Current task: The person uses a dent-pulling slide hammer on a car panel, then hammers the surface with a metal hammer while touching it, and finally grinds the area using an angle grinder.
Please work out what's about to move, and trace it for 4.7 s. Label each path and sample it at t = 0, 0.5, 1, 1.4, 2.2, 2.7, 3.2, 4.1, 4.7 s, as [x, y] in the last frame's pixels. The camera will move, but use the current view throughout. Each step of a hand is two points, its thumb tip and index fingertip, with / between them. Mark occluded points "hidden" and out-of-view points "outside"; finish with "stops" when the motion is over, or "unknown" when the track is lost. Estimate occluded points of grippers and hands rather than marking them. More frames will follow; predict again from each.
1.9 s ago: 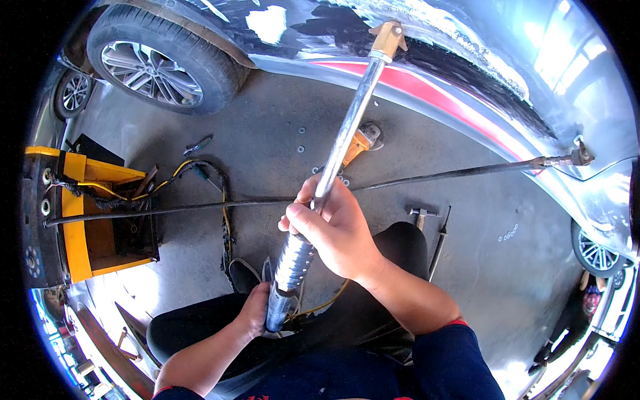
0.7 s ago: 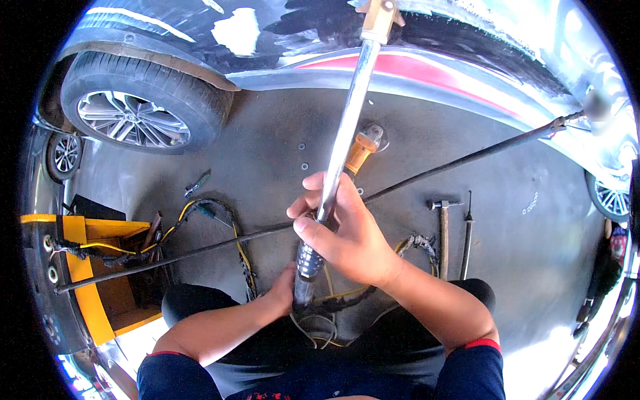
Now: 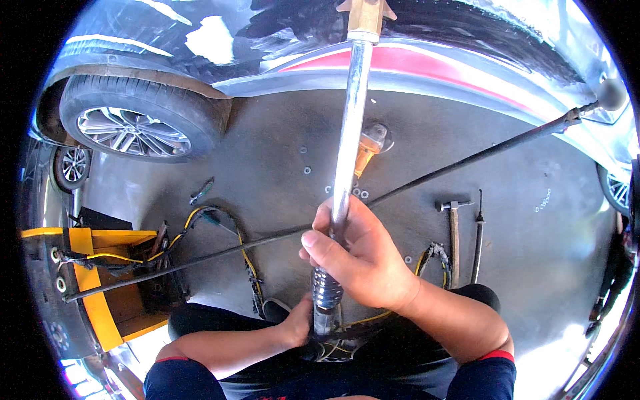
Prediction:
chrome dent-pulling slide hammer with brass tip: [344, 178] [347, 173] [347, 171] [355, 170] [353, 175] [339, 168] [354, 172] [355, 169] [346, 170]
left hand: [324, 294]/[339, 299] [324, 293]/[337, 294] [319, 289]/[338, 295] [319, 289]/[339, 294] [328, 296]/[342, 301] [306, 277]/[326, 278] [327, 291]/[341, 301] [322, 291]/[339, 297] [313, 287]/[328, 297]
right hand: [311, 243]/[318, 227] [310, 238]/[320, 227] [304, 240]/[316, 227] [307, 236]/[321, 231] [308, 209]/[307, 190] [296, 238]/[301, 209] [306, 233]/[322, 238] [307, 161]/[315, 156] [298, 238]/[309, 219]

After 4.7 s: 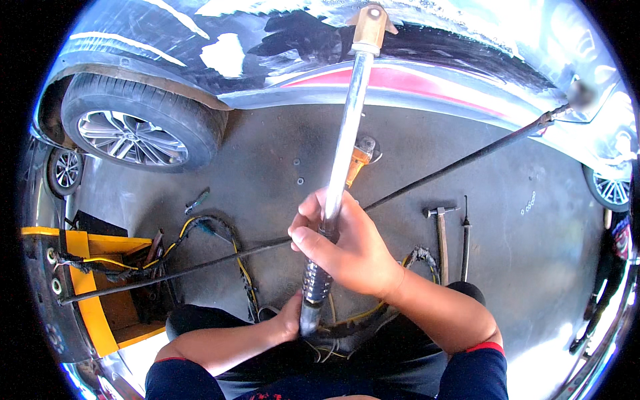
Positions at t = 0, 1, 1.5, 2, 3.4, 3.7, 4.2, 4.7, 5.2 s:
chrome dent-pulling slide hammer with brass tip: [339, 178] [352, 187] [348, 188] [340, 185] [353, 181] [352, 184] [356, 185] [360, 184] [365, 184]
left hand: [309, 291]/[323, 300] [326, 299]/[340, 307] [328, 303]/[338, 310] [330, 303]/[339, 308] [316, 291]/[333, 296] [327, 303]/[336, 308] [335, 308]/[338, 315] [326, 295]/[337, 306] [305, 288]/[318, 292]
right hand: [300, 234]/[310, 217] [314, 225]/[330, 227] [310, 229]/[324, 229] [303, 229]/[314, 227] [312, 228]/[325, 214] [313, 237]/[323, 227] [316, 226]/[332, 231] [316, 204]/[329, 198] [304, 222]/[316, 207]

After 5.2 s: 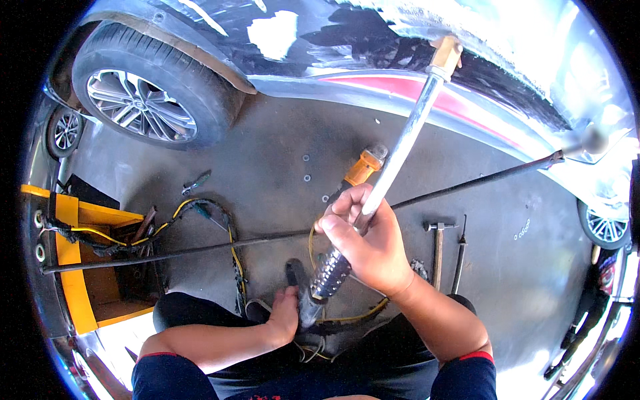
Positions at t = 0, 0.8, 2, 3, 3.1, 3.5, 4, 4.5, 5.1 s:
chrome dent-pulling slide hammer with brass tip: [380, 190] [351, 184] [354, 185] [334, 202] [330, 207] [326, 217] [330, 218] [316, 212] [332, 208]
left hand: [301, 286]/[313, 292] [303, 295]/[319, 299] [299, 297]/[318, 300] [293, 327]/[311, 331] [288, 332]/[305, 336] [287, 348]/[306, 351] [274, 365]/[299, 367] [236, 356]/[253, 348] [285, 346]/[303, 347]
right hand: [327, 220]/[340, 207] [302, 213]/[313, 223] [308, 211]/[318, 224] [295, 229]/[302, 245] [291, 233]/[299, 248] [295, 252]/[303, 262] [369, 76]/[309, 74] [310, 248]/[289, 198] [323, 249]/[328, 216]

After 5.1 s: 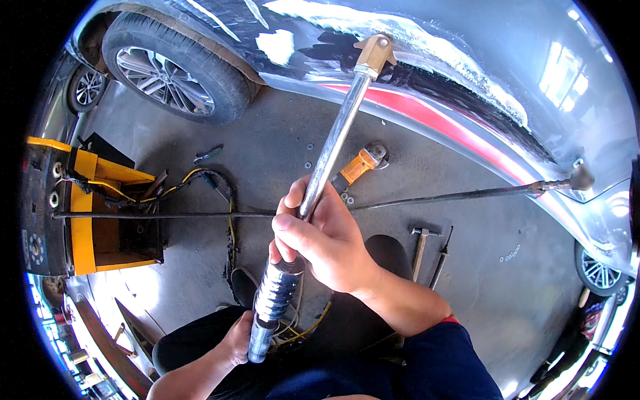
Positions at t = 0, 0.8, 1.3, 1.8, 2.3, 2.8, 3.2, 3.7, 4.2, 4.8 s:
right hand: [280, 223]/[290, 199] [281, 222]/[290, 200] [342, 85]/[307, 75] [249, 252]/[250, 244] [258, 241]/[257, 238] [262, 234]/[255, 224] [258, 256]/[248, 244] [250, 239]/[246, 238] stops

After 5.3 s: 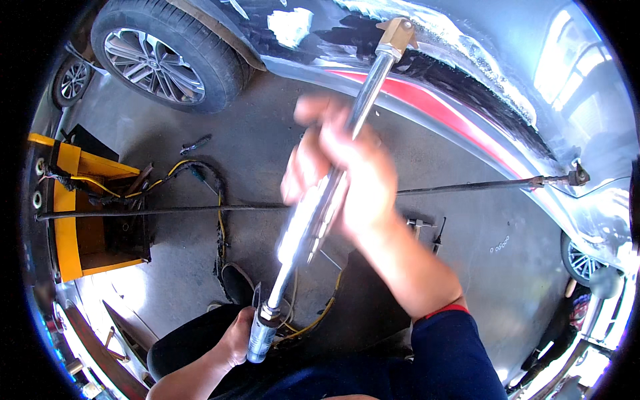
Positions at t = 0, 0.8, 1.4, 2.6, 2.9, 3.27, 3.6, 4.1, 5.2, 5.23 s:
chrome dent-pulling slide hammer with brass tip: [324, 188] [312, 172] [321, 159] [318, 159] [319, 162] [304, 169] [301, 177] [303, 180] [297, 178] [298, 183]
left hand: [254, 310]/[272, 316] [232, 276]/[252, 283] [256, 267]/[262, 271] [255, 265]/[265, 270] [254, 268]/[267, 277] [236, 277]/[251, 287] [230, 284]/[252, 297] [230, 291]/[251, 299] [237, 291]/[252, 300] [240, 293]/[255, 301]
right hand: [337, 124]/[295, 113] [254, 208]/[259, 183] [262, 187]/[273, 179] [270, 173]/[280, 179] [272, 176]/[282, 184] [257, 183]/[253, 172] [245, 230]/[246, 216] [259, 210]/[251, 199] [269, 223]/[278, 191] [270, 225]/[280, 194]

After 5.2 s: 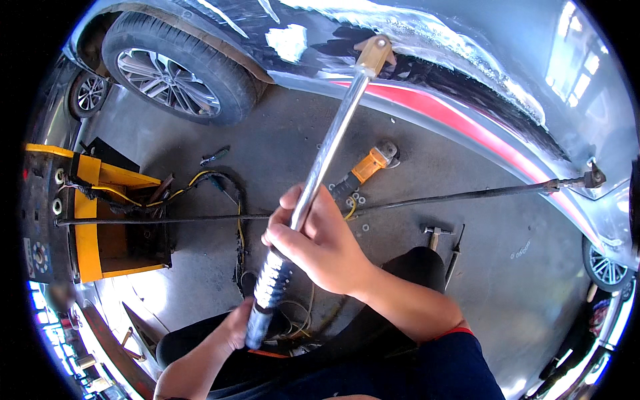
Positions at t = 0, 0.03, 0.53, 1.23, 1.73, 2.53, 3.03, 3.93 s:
chrome dent-pulling slide hammer with brass tip: [310, 190] [311, 195] [320, 186] [321, 186] [319, 185] [322, 188] [312, 195] [278, 203]
left hand: [254, 298]/[268, 306] [257, 299]/[272, 308] [264, 301]/[281, 308] [254, 299]/[262, 299] [254, 300]/[262, 302] [255, 311]/[268, 311] [232, 320]/[256, 319] [214, 318]/[231, 312]
right hand: [275, 234]/[284, 204] [276, 236]/[286, 207] [284, 234]/[292, 210] [288, 226]/[297, 216] [288, 228]/[295, 216] [287, 186]/[277, 169] [269, 221]/[246, 195] [287, 185]/[282, 153]

